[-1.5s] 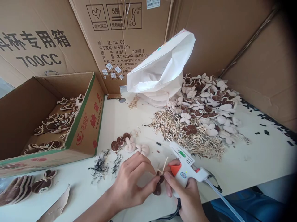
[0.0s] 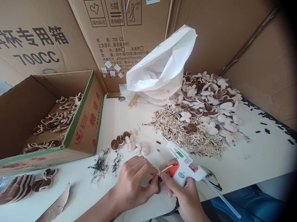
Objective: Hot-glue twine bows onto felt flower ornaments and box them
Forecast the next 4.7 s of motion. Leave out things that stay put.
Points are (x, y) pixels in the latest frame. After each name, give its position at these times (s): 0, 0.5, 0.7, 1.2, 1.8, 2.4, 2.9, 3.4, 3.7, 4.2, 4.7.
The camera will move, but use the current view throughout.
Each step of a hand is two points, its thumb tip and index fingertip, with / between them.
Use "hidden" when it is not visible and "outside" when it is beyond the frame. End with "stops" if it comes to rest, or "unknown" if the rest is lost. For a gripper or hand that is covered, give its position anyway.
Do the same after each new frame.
left hand: (156, 173)/(157, 177) (151, 173)/(152, 184) (152, 173)/(154, 183) (155, 175)/(159, 181) (153, 174)/(155, 185) (152, 172)/(154, 180) (152, 173)/(155, 182) (154, 176)/(158, 178) (155, 175)/(157, 179) (153, 172)/(156, 175) (155, 173)/(159, 177)

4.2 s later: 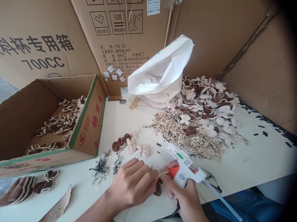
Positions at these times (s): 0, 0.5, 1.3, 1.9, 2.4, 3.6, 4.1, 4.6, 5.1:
white hot glue gun: (186, 168) (186, 167) (186, 168) (186, 166) (187, 166) (192, 164) stops
cream twine bow: (160, 175) (162, 174) (160, 174) (162, 173) (160, 170) (161, 183) stops
left hand: (154, 173)/(156, 176) (156, 174)/(160, 178) (154, 175)/(156, 178) (154, 175)/(162, 175) (157, 168)/(158, 169) (157, 178)/(160, 183) (155, 177)/(159, 177) (157, 180)/(160, 177) (160, 186)/(157, 180)
right hand: (164, 171)/(168, 167) (164, 172)/(167, 167) (164, 172)/(169, 168) (165, 171)/(167, 167) (167, 170)/(171, 163) (185, 164)/(177, 166) (182, 163)/(176, 166) stops

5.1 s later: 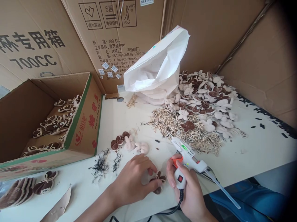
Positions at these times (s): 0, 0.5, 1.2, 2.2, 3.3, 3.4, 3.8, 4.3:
white hot glue gun: (188, 158) (188, 157) (180, 168) (176, 173) (175, 174) (175, 174) (178, 171) (187, 172)
brown felt ornament: (157, 184) (156, 174) (139, 147) (140, 146) (139, 145) (140, 146) (138, 146) (140, 149)
cream twine bow: (159, 180) (158, 170) (140, 144) (140, 143) (140, 143) (141, 144) (139, 143) (141, 146)
left hand: (159, 182)/(156, 176) (158, 172)/(153, 172) (141, 146)/(136, 142) (140, 146)/(137, 147) (139, 146)/(137, 147) (140, 147)/(138, 147) (138, 146)/(136, 147) (140, 147)/(138, 149)
right hand: (178, 159)/(173, 162) (177, 159)/(172, 163) (169, 165)/(166, 179) (160, 168)/(157, 187) unknown

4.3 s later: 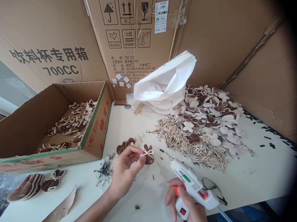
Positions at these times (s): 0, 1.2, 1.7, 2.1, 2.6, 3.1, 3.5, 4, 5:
white hot glue gun: (192, 186) (193, 180) (194, 180) (194, 179) (194, 179) (193, 179) (192, 180) (191, 180) (189, 179)
brown felt ornament: (148, 155) (168, 188) (168, 178) (168, 178) (168, 178) (167, 178) (166, 179) (165, 180) (163, 181)
cream twine bow: (148, 153) (172, 187) (173, 179) (172, 179) (172, 179) (171, 180) (170, 181) (168, 180) (168, 182)
small white label: hidden hidden (156, 171) (156, 169) (158, 175) (164, 183) (164, 185) (161, 183) hidden
left hand: (147, 154)/(144, 156) (155, 176)/(154, 178) (157, 170)/(153, 174) (157, 170)/(160, 167) (158, 178)/(161, 178) (161, 185)/(164, 185) (162, 185)/(165, 185) (159, 181)/(162, 175) (163, 181)/(156, 190)
right hand: (180, 183)/(168, 185) (175, 174)/(172, 176) (175, 172)/(176, 178) (175, 171)/(177, 180) (174, 173)/(175, 179) (172, 174)/(173, 177) (172, 173)/(172, 173) (172, 174)/(171, 175) (171, 175)/(170, 175)

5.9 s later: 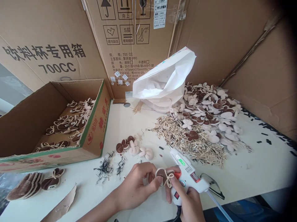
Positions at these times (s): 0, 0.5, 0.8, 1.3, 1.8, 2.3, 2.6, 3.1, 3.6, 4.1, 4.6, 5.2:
left hand: (162, 177)/(153, 185) (161, 171)/(157, 183) (161, 170)/(157, 182) (161, 169)/(156, 183) (160, 168)/(154, 183) (161, 169)/(155, 183) (162, 172)/(156, 185) (162, 172)/(155, 185) (162, 173)/(155, 185) (162, 173)/(154, 185) (161, 176)/(157, 187) (161, 177)/(155, 186)
right hand: (171, 170)/(169, 173) (170, 171)/(168, 172) (169, 172)/(167, 172) (169, 172)/(166, 173) (170, 172)/(166, 173) (169, 174)/(173, 188) (170, 172)/(166, 173) (169, 173)/(165, 172) (169, 173)/(165, 170) (168, 173)/(165, 173) (166, 175)/(165, 174) (165, 175)/(164, 175)

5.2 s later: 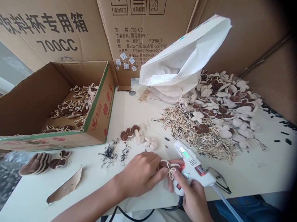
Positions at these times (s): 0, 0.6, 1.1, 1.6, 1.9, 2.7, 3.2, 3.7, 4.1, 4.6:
white hot glue gun: (192, 166) (192, 167) (192, 167) (197, 167) (197, 167) (197, 167) (195, 166) (199, 166) (202, 167) (200, 166)
brown felt ornament: (168, 168) (167, 168) (168, 168) (172, 166) (171, 166) (171, 165) (170, 165) (174, 165) stops
cream twine bow: (171, 170) (171, 171) (171, 171) (176, 167) (175, 168) (175, 167) (174, 168) (179, 167) (182, 165) (179, 165)
small white label: hidden hidden hidden (168, 168) (167, 169) (168, 168) (169, 168) (171, 169) (174, 166) (172, 166)
left hand: (167, 168)/(160, 175) (168, 169)/(159, 174) (167, 168)/(159, 174) (149, 142)/(149, 158) (156, 148)/(156, 153) (158, 149)/(157, 150) (168, 162)/(163, 170) (173, 170)/(171, 172) (159, 149)/(153, 167) (171, 167)/(167, 158)
right hand: (172, 166)/(170, 165) (173, 166)/(171, 165) (173, 166)/(170, 165) (177, 164)/(176, 168) (177, 163)/(179, 171) (178, 163)/(179, 170) (177, 163)/(176, 168) (181, 163)/(181, 169) (183, 160)/(185, 169) (183, 160)/(182, 167)

